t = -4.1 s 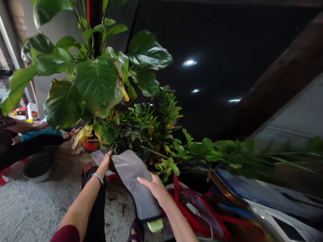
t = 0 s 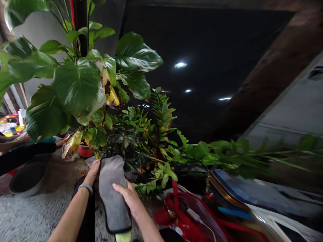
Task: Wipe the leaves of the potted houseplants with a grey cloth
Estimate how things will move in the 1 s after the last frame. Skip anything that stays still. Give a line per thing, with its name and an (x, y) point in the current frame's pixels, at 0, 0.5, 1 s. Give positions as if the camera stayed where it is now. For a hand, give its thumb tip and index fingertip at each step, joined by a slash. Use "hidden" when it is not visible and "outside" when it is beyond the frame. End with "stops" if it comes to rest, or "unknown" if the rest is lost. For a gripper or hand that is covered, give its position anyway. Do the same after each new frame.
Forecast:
right hand: (113, 181)/(113, 177) (118, 184)/(118, 181) (119, 181)/(119, 181)

